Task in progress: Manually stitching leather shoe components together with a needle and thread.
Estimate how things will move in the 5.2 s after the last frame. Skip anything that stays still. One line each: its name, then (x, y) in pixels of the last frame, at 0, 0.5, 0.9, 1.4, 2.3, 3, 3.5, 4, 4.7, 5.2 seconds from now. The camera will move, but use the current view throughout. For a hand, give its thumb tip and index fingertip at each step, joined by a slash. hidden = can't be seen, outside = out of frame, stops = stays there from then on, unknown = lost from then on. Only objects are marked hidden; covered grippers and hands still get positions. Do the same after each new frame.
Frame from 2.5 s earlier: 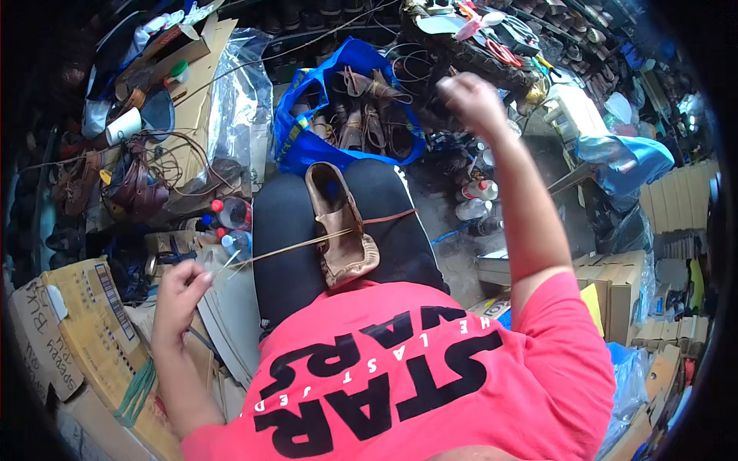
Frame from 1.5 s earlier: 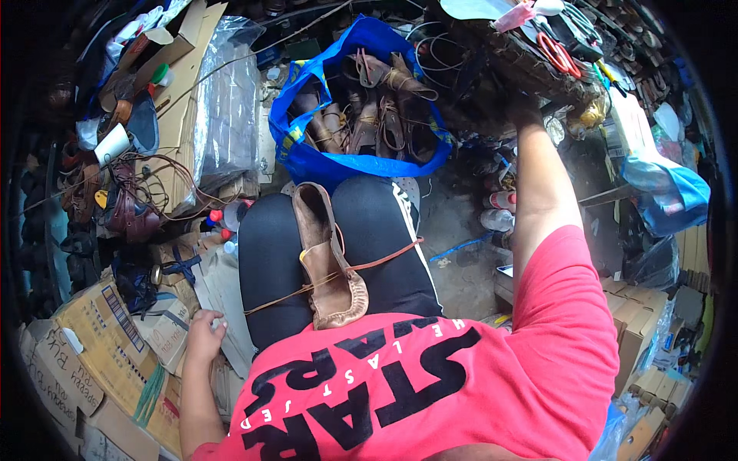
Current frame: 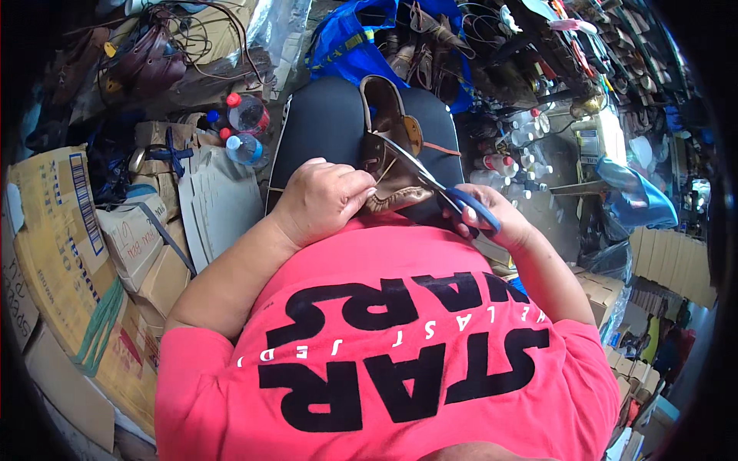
blue-handled scissors: (444, 190) (514, 126) (525, 108) hidden hidden hidden hidden hidden hidden hidden
tan thread with needles: (382, 176) (382, 161) (386, 150) (422, 109) (435, 178) (427, 130) (428, 127) (420, 147) (407, 154) (389, 109)
left hand: (367, 194)/(365, 189) (355, 175)/(359, 170) (361, 159)/(363, 155) (397, 125)/(402, 116) (416, 169)/(447, 164) (425, 146)/(409, 143) (413, 133)/(420, 121) (414, 146)/(415, 139) (402, 140)/(404, 135) (220, 69)/(219, 63)
right hand: (458, 214)/(449, 214) (521, 146)/(511, 136) (523, 102)/(528, 103) (479, 113)/(470, 107) (434, 200)/(421, 195) (426, 149)/(421, 130) (440, 137)/(423, 131) (426, 150)/(427, 146) (414, 162)/(406, 164) (515, 166)/(502, 177)

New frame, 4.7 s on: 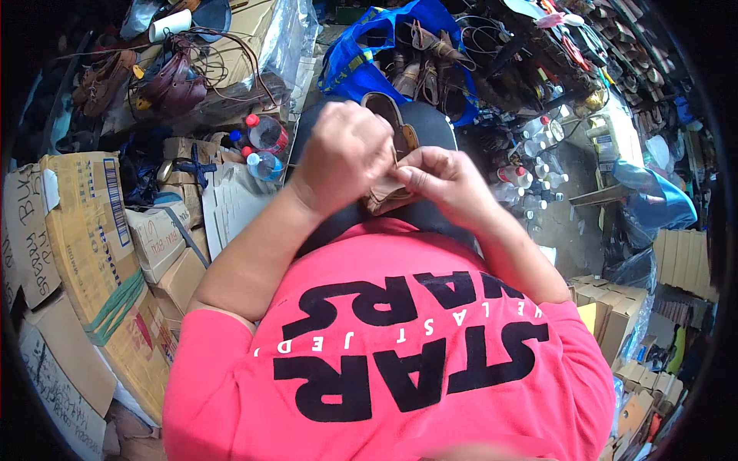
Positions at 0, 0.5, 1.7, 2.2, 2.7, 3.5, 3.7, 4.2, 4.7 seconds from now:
brown leather moccasin upper: (392, 161) (392, 161) (392, 161) (386, 163) (457, 82) (316, 127) (309, 132) (328, 136) (405, 145)
tan thread with needles: (394, 159) (370, 118) (337, 129) (517, 148) (486, 138) (386, 117) (387, 117) hidden hidden
left hand: (388, 147)/(388, 141) (231, 93)/(229, 89) (182, 125)/(182, 123) (371, 83)/(369, 102) (447, 43)/(464, 56) (336, 108)/(380, 111) (321, 110)/(365, 113) (397, 169)/(400, 150) (412, 124)/(436, 126)
right hand: (402, 166)/(397, 169) (502, 162)/(490, 175) (463, 160)/(463, 158) (708, 201)/(706, 203) (705, 254)/(709, 237) (368, 136)/(392, 131) (372, 146)/(395, 139) (422, 171)/(413, 173) (436, 165)/(422, 154)

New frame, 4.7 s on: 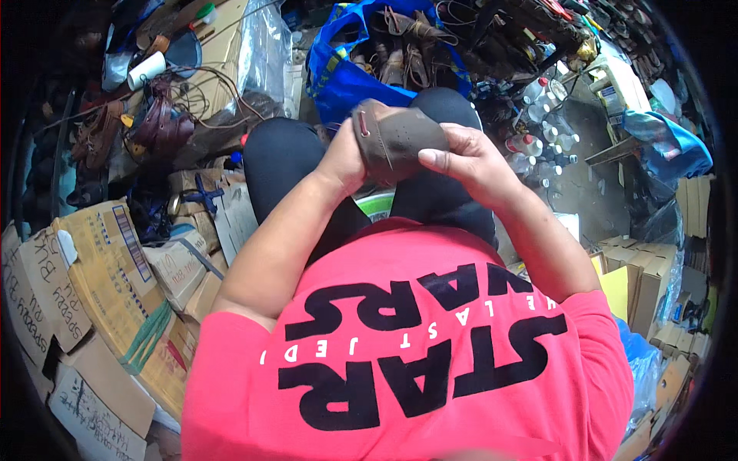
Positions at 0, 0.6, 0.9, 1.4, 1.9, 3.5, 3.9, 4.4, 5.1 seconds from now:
brown leather moccasin upper: (394, 141) (396, 147) (389, 152) (389, 155) (393, 156) (397, 148) (388, 146) stops
tan thread with needles: hidden hidden hidden hidden hidden (532, 120) (409, 160) (407, 160) (403, 163)
left hand: (392, 119)/(419, 115) (367, 132)/(402, 130) (352, 125)/(393, 125) (354, 125)/(390, 132) (355, 127)/(392, 134) (394, 123)/(405, 131) (399, 161)/(404, 141) (398, 160)/(401, 139) (381, 152)/(392, 139)
right hand: (424, 157)/(410, 147) (414, 133)/(407, 146) (423, 129)/(414, 139) (412, 159)/(396, 149) (407, 163)/(390, 156) unknown

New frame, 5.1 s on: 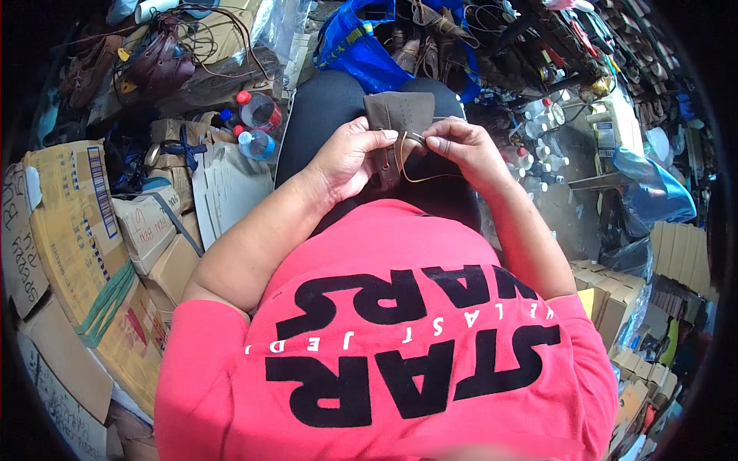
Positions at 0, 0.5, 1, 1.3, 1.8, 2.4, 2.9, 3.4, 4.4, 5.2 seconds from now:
tan thread with needles: (408, 145) (400, 143) (401, 145) (400, 166) (387, 141) (334, 108) (313, 127) (478, 112) (385, 134) (384, 135)
left hand: (392, 129)/(405, 119) (392, 130)/(404, 119) (383, 125)/(387, 115) (380, 130)/(387, 122) (350, 120)/(368, 109) (245, 98)/(249, 96) (135, 110)/(150, 107) (378, 86)/(409, 106) (378, 93)/(398, 102) (381, 96)/(400, 104)
right hand: (428, 142)/(425, 138) (430, 145)/(420, 134) (425, 106)/(429, 110) (395, 109)/(405, 121) (394, 117)/(391, 117) (404, 111)/(403, 120) (404, 127)/(412, 127) (557, 102)/(550, 95) (421, 127)/(411, 119) (414, 132)/(395, 118)

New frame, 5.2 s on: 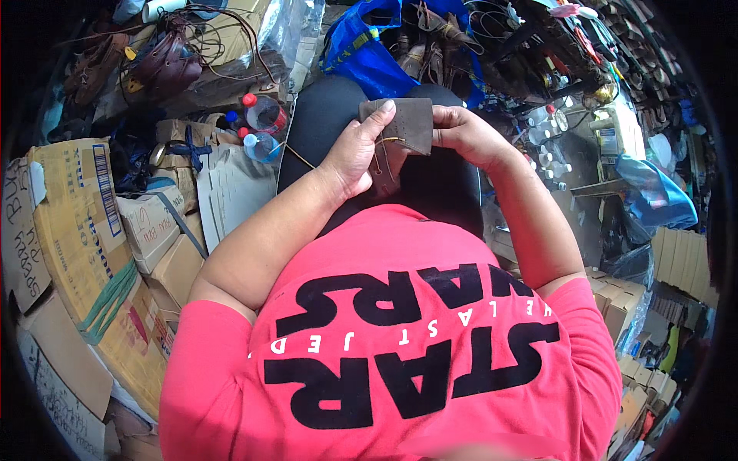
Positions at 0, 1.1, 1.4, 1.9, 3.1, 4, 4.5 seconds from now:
brown leather moccasin upper: (398, 136) (398, 135) (392, 139) (404, 141) (411, 139) (416, 148) (418, 150)
tan thread with needles: (390, 141) (442, 113) (390, 134) (455, 148) (303, 127) (458, 173) (441, 163)
left hand: (388, 102)/(406, 110) (397, 103)/(411, 109) (397, 101)/(412, 108) (333, 185)/(323, 195) (48, 139)/(89, 73) (409, 143)/(407, 110) (409, 143)/(410, 115)
right hand: (420, 138)/(401, 123) (439, 126)/(439, 106) (408, 142)/(399, 131) unknown

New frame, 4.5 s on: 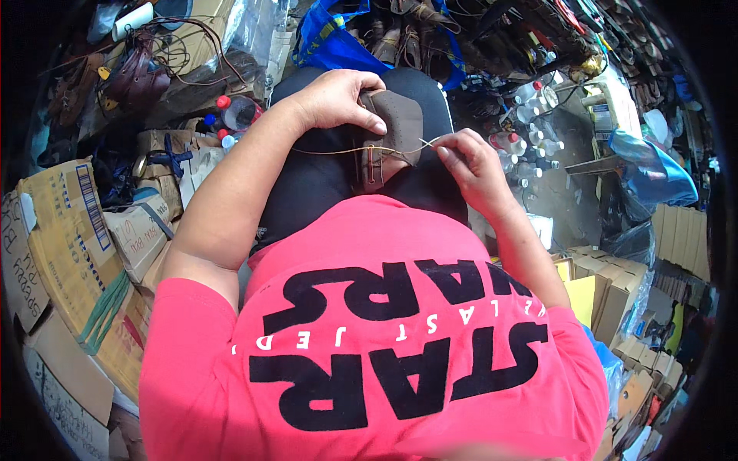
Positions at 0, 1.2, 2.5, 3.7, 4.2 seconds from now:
brown leather moccasin upper: (390, 136) (387, 135) (372, 133) stops
tan thread with needles: (415, 148) (403, 150) (391, 140) (375, 141) (370, 144)
left hand: (380, 130)/(381, 101) (378, 135)/(375, 97) (327, 125)/(348, 111) (350, 141)/(355, 134) (340, 135)/(356, 131)
right hand: (439, 155)/(436, 149) (420, 159)/(416, 151) (410, 159)/(397, 146) (403, 138)/(387, 136) (398, 143)/(384, 137)

